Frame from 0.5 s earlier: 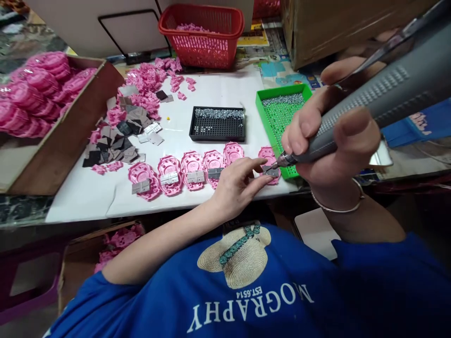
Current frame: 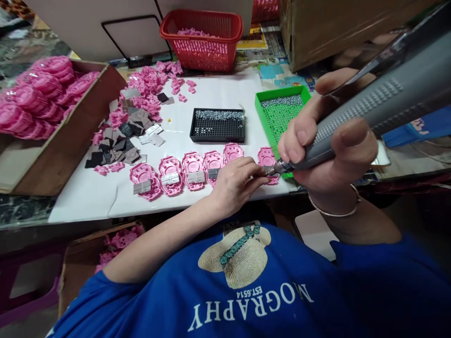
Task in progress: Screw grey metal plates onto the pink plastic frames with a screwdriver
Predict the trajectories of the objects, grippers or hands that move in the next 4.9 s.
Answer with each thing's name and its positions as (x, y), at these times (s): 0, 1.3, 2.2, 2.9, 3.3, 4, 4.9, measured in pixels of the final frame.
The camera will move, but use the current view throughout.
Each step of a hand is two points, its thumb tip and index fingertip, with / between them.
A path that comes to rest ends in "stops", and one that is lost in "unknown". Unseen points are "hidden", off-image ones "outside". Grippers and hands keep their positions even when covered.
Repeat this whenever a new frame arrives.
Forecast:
grey electric screwdriver: (381, 105) (322, 109) (349, 100) (343, 102) (347, 103) (351, 102) (381, 102)
pink plastic frame with grey plate: (234, 157) (234, 157) (235, 161) (244, 163) (246, 163) (247, 164) (251, 164)
left hand: (271, 179)/(264, 178) (269, 191)/(273, 180) (240, 176)/(237, 171) (247, 180)/(246, 177) (252, 186)/(253, 179) (246, 176)/(254, 172) (247, 176)/(258, 177)
right hand: (344, 121)/(341, 96) (272, 138)/(276, 115) (303, 120)/(309, 90) (305, 117)/(313, 89) (311, 120)/(317, 90) (312, 119)/(316, 90) (317, 130)/(327, 102)

